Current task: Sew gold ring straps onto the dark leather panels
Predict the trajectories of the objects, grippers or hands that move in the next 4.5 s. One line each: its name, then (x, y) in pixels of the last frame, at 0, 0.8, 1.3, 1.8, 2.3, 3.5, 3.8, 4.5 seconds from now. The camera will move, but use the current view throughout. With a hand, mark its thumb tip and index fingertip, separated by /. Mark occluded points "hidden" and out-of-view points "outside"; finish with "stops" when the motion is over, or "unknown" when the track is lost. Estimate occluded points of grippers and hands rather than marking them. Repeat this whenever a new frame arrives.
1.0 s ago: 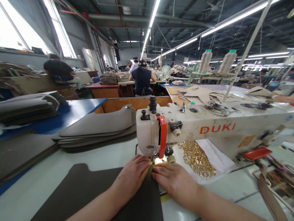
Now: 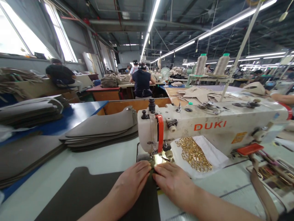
dark leather panel: (99, 195) (99, 193) (100, 192) (100, 191) (100, 191) (99, 193) (103, 185) (107, 180)
short dark strap with gold ring: (153, 167) (153, 168) (153, 169) (153, 169) (153, 169) (153, 165) (154, 160) (154, 159)
left hand: (147, 173)/(154, 168) (151, 167)/(152, 173) (151, 167)/(151, 174) (151, 166)/(152, 172) (152, 166)/(153, 172) (150, 169)/(155, 169) (150, 163)/(156, 164) (152, 161)/(155, 161)
right hand: (156, 181)/(155, 180) (155, 181)/(155, 181) (155, 184)/(155, 185) (155, 184)/(156, 187) (155, 183)/(154, 182) (156, 181)/(155, 179) (158, 176)/(155, 173) (157, 173)/(156, 171)

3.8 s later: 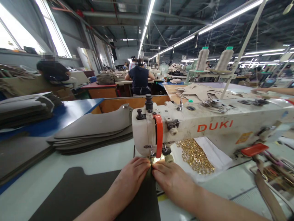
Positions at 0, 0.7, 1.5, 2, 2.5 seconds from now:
dark leather panel: (94, 195) (98, 188) (94, 193) (96, 187) (97, 188)
left hand: (148, 167)/(154, 168) (149, 165)/(153, 164) (143, 177)/(150, 167) (145, 175)/(150, 166) (145, 173)/(151, 164)
right hand: (156, 180)/(154, 178) (156, 177)/(155, 175) (153, 186)/(152, 184) (153, 183)/(153, 182) (153, 183)/(153, 182)

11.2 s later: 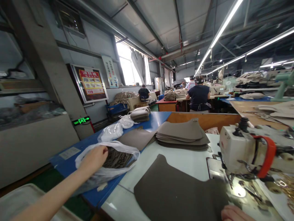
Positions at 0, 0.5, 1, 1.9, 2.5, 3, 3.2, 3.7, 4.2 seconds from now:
dark leather panel: hidden hidden (181, 199) (186, 171) stops
short dark leather strap: hidden hidden hidden (220, 177) (221, 180) (232, 191) (230, 190) (227, 187) (227, 189)
gold metal ring: hidden hidden hidden hidden (278, 183) (242, 194) (236, 193) (233, 189) (233, 191)

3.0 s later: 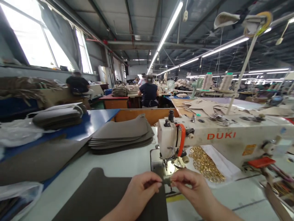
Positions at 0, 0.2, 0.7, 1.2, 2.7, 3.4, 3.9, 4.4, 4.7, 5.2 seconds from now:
dark leather panel: (108, 199) (108, 199) (108, 199) (108, 199) (108, 199) (108, 199) (108, 199) (108, 199) (115, 200) (120, 210)
short dark leather strap: (166, 181) (164, 181) (162, 179) (163, 180) (159, 189) (160, 185) (161, 184) (163, 186) (169, 187) (166, 181)
gold metal ring: (171, 180) (168, 181) (166, 179) (166, 181) (161, 189) (160, 188) (161, 186) (162, 186) (165, 185) (164, 180)
left hand: (160, 185)/(162, 185) (160, 185)/(161, 186) (159, 181)/(158, 184) (160, 184)/(160, 186) (159, 193)/(158, 189) (158, 191)/(156, 188) (159, 188)/(159, 187) (158, 184)/(160, 184) (155, 186)/(159, 177) (161, 183)/(164, 185)
right hand: (174, 183)/(171, 184) (170, 182)/(167, 183) (167, 181)/(166, 180) (168, 182)/(167, 178) (160, 189)/(161, 187) (164, 188)/(165, 191) (162, 189)/(163, 184) (168, 189)/(168, 193) (170, 186)/(171, 188) (164, 181)/(166, 182)

